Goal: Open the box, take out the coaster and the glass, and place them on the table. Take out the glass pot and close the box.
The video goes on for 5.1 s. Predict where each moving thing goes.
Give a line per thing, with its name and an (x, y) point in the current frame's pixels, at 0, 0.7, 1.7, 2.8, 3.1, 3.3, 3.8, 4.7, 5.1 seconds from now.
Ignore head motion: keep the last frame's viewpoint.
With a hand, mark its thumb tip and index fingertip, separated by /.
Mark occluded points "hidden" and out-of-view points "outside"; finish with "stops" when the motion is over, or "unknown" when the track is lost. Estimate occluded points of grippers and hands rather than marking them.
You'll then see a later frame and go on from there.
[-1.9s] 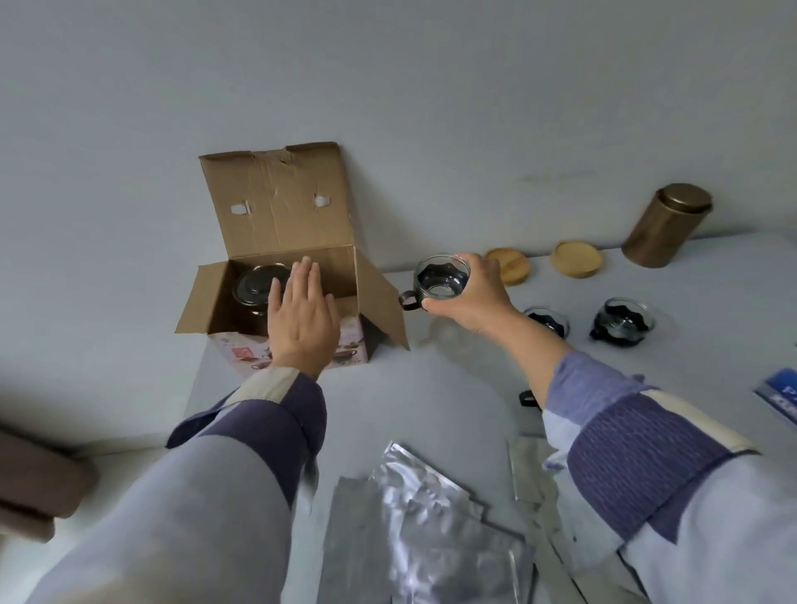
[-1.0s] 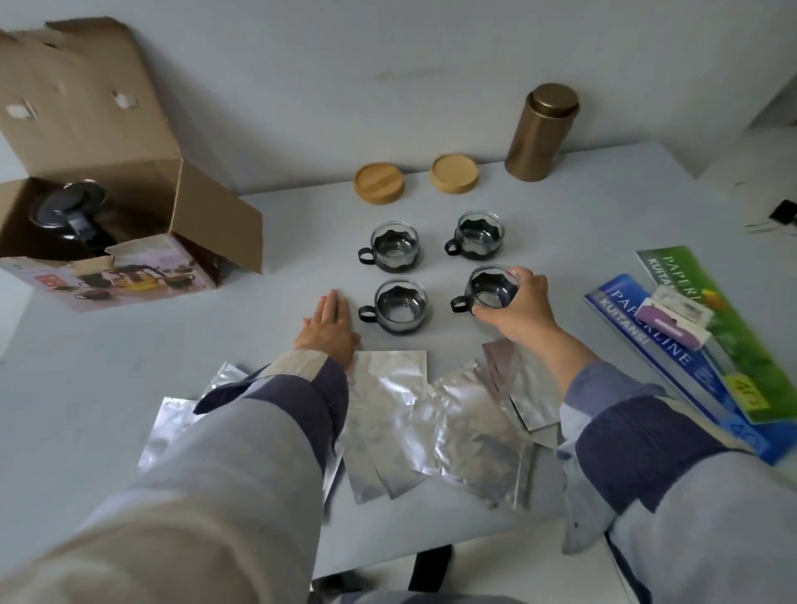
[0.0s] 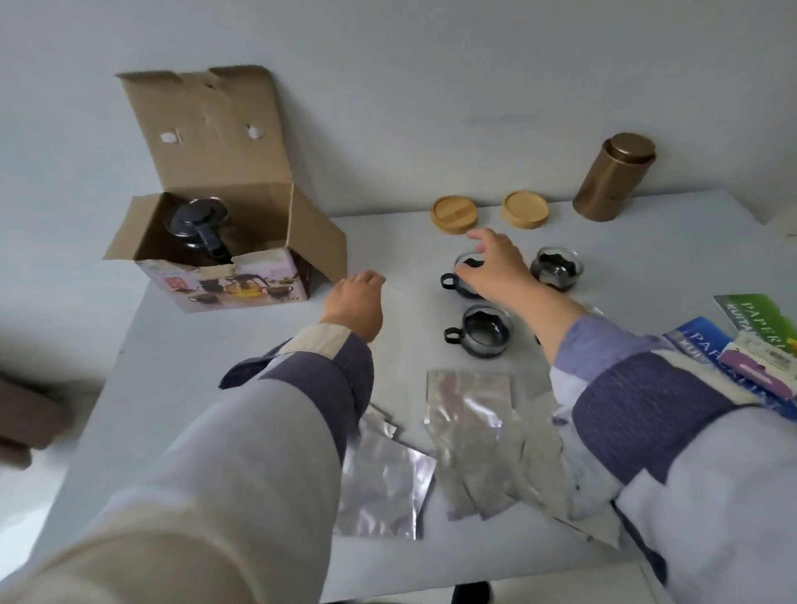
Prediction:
red cardboard tea set box: (227, 247) (243, 247) (239, 246) (239, 250) (243, 250) (226, 240) (209, 235) (239, 243) (248, 247)
glass teapot with black lid and handle: (201, 227) (196, 226) (307, 168) (371, 240) (358, 232) stops
left hand: (364, 297)/(380, 269) (164, 249)/(139, 227) (163, 255)/(142, 228) (167, 255)/(145, 230) (163, 261)/(146, 233) (146, 255)/(123, 234) (139, 253)/(116, 237) (175, 233)/(168, 209) (177, 239)/(168, 215)
right hand: (456, 266)/(469, 234) (189, 234)/(214, 247) (311, 175)/(330, 185) (366, 253)/(401, 251) (310, 259)/(324, 255) (298, 257)/(314, 246) (265, 192)/(277, 163) (268, 208)/(277, 204) (258, 146)/(282, 128)

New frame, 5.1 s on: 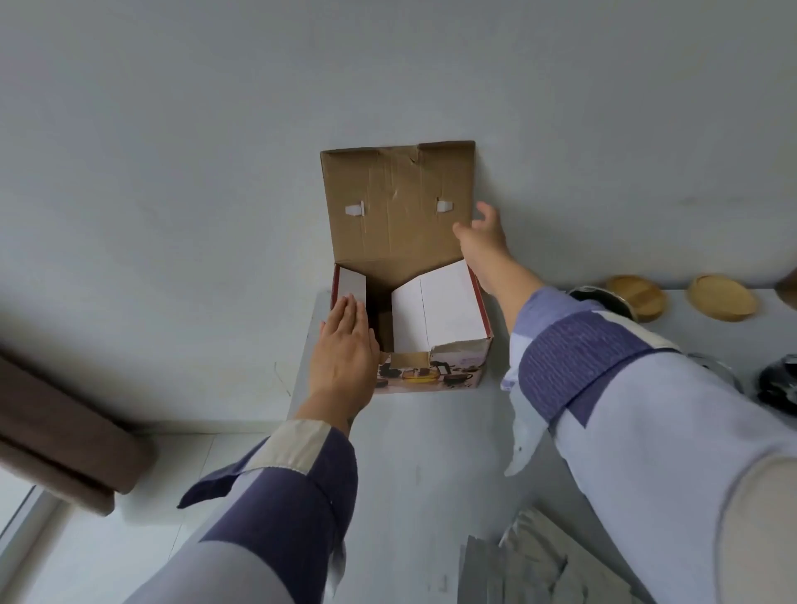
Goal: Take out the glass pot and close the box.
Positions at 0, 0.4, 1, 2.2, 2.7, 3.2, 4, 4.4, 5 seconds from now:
red cardboard tea set box: (411, 324) (410, 322) (407, 324) (412, 317) (411, 314) (413, 314) (413, 315) (410, 312) (397, 296)
left hand: (373, 326)/(357, 295) (374, 325)/(350, 301) (344, 331)/(344, 310) (340, 321)/(349, 312) (354, 330)/(353, 314) (355, 338)/(361, 307) (353, 341)/(357, 305) (353, 340)/(358, 305) (339, 311)/(344, 281)
right hand: (459, 224)/(479, 204) (491, 261)/(480, 213) (480, 334)/(469, 298) (481, 331)/(473, 296) (453, 357)/(460, 308) (422, 350)/(419, 328) (420, 336)/(425, 340) (418, 338)/(430, 320) (460, 311)/(439, 280)

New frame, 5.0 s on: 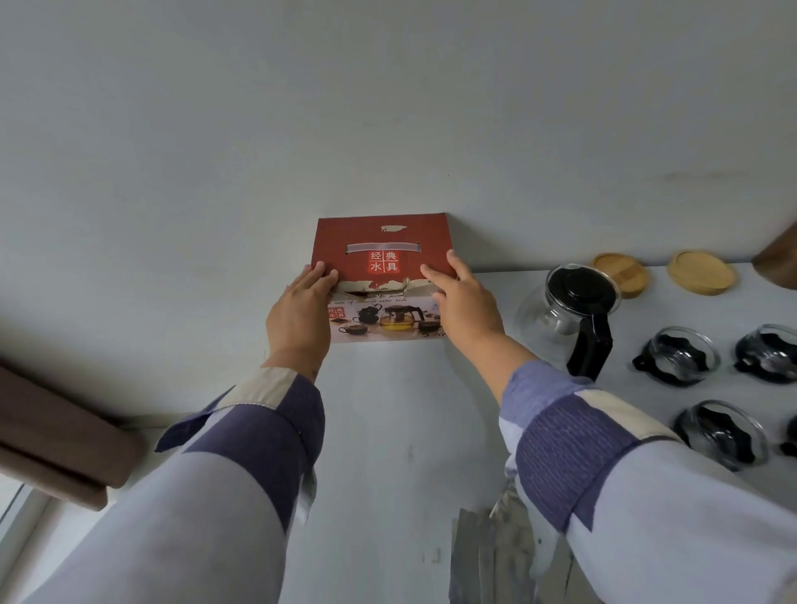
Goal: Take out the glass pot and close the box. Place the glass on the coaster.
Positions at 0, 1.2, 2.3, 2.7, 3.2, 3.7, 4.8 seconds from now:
glass cup with black handle: (721, 435) (721, 435) (721, 435) (721, 435) (721, 435) (721, 435) (690, 264)
round wooden coaster: (621, 273) (621, 273) (619, 276) (627, 306) (628, 317) (663, 323) (663, 323)
left hand: (326, 294)/(331, 264) (656, 342)/(668, 304) (625, 379)/(611, 360) (625, 379)/(610, 361) (616, 378)/(609, 359) (618, 379)/(610, 359) (606, 384)/(607, 358)
right hand: (447, 292)/(427, 261) (742, 316)/(704, 305) (645, 277)/(636, 287) (657, 297)/(649, 298) (672, 313)/(666, 315) (715, 363)/(716, 333) (665, 284)/(690, 248)

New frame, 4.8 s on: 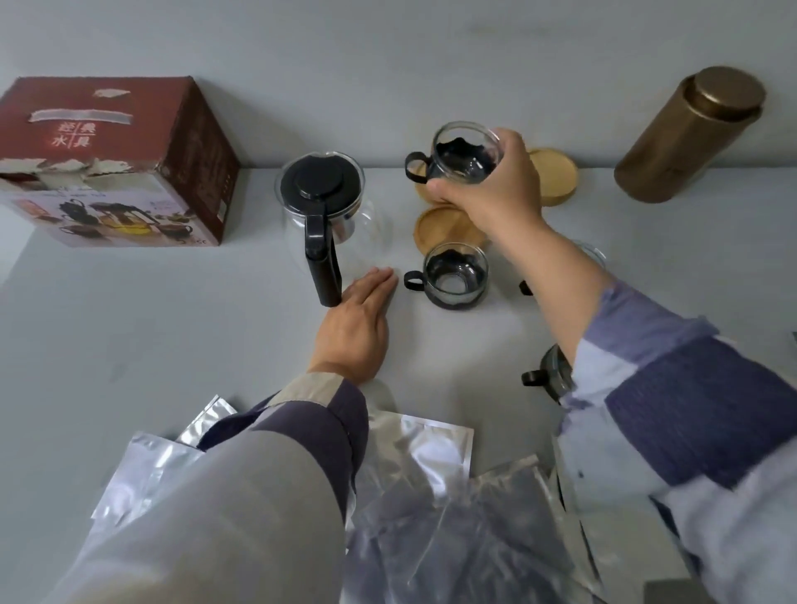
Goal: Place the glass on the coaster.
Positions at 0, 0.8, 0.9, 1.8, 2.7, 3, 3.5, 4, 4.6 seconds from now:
glass cup with black handle: (464, 154) (445, 162) stops
glass cup with black handle: (455, 274) (455, 274) (455, 274) (455, 272) (453, 218) stops
left hand: (378, 303)/(390, 274) (374, 306)/(389, 276) (374, 307)/(390, 275) (378, 303)/(391, 275) (377, 303)/(392, 276) (377, 302)/(392, 276) (451, 302)/(460, 258) (481, 310)/(474, 274) (475, 310)/(474, 275)
right hand: (427, 180)/(482, 134) (413, 181)/(474, 138) (420, 174)/(490, 124) (420, 292)/(479, 261) (421, 237)/(477, 205) (437, 246)/(494, 208) (569, 212)/(572, 187) (575, 198)/(570, 201) (585, 177)/(572, 179)

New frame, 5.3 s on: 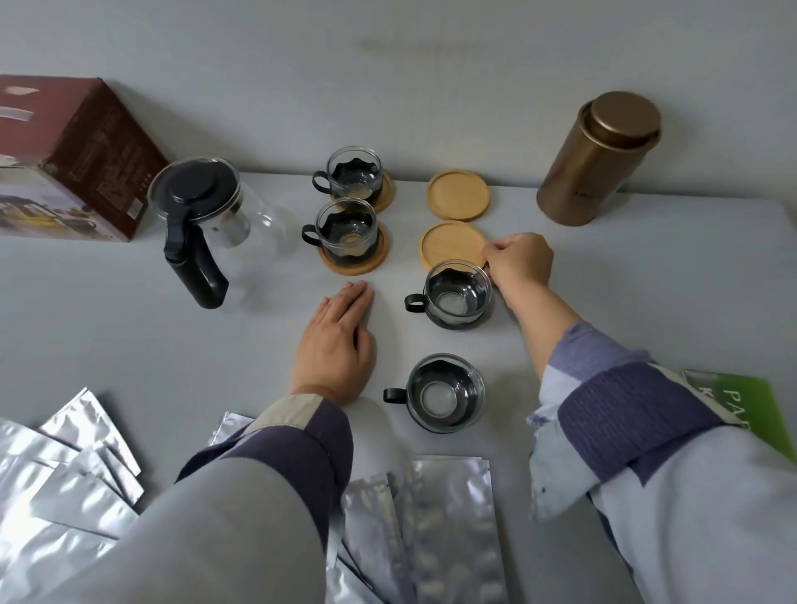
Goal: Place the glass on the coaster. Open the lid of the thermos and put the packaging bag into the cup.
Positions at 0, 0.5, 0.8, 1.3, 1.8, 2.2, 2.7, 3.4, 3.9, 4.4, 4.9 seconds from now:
glass cup with black handle: (443, 392) (443, 392) (443, 392) (445, 373) (471, 174) (463, 178) stops
glass cup with black handle: (457, 294) (457, 294) (457, 294) (457, 294) (457, 294) (457, 294) (457, 294) (460, 268) (458, 235) (450, 233) (450, 233)
left hand: (362, 322)/(367, 288) (362, 324)/(367, 288) (362, 324)/(367, 288) (362, 323)/(366, 288) (362, 324)/(367, 289) (362, 323)/(368, 289) (361, 324)/(367, 289) (361, 324)/(366, 289) (363, 323)/(368, 290) (374, 326)/(368, 287) (517, 205)/(502, 172)
right hand: (488, 248)/(483, 256) (513, 373)/(483, 328) (431, 444)/(470, 356) (413, 410)/(462, 344) (440, 201)/(481, 163) (436, 200)/(476, 166) (441, 259)/(485, 208) (428, 293)/(477, 251) (431, 258)/(470, 219) (496, 260)/(519, 219) (627, 123)/(619, 90)

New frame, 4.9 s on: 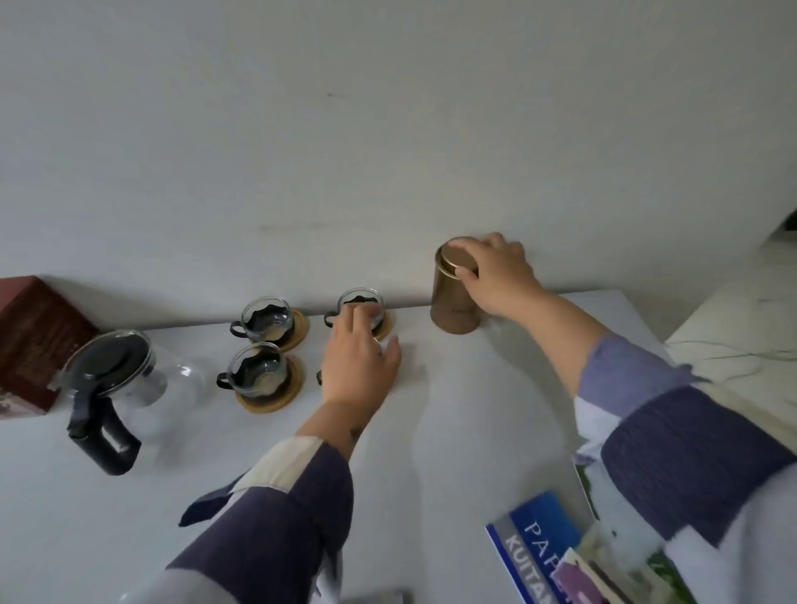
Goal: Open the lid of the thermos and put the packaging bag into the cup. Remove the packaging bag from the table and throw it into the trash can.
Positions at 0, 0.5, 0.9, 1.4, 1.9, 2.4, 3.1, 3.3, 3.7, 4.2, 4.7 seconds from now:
bronze canister lid: (462, 254) (451, 255) (457, 252) (480, 348) (462, 379) (464, 379) stops
bunch of silver foil bags: (386, 597) (386, 597) (386, 597) (386, 597) (386, 597) (386, 597) (308, 595) (295, 597) (297, 584) (262, 551) (207, 568)
left hand: (391, 335)/(376, 310) (477, 291)/(438, 267) (474, 300)/(439, 267) (478, 301)/(443, 270) (481, 303)/(440, 270) (429, 348)/(404, 307) outside outside outside outside outside
right hand: (461, 264)/(452, 241) (440, 256)/(444, 234) (452, 233)/(449, 227) (473, 350)/(475, 320) (447, 394)/(465, 368) (435, 420)/(439, 382) outside outside outside outside outside

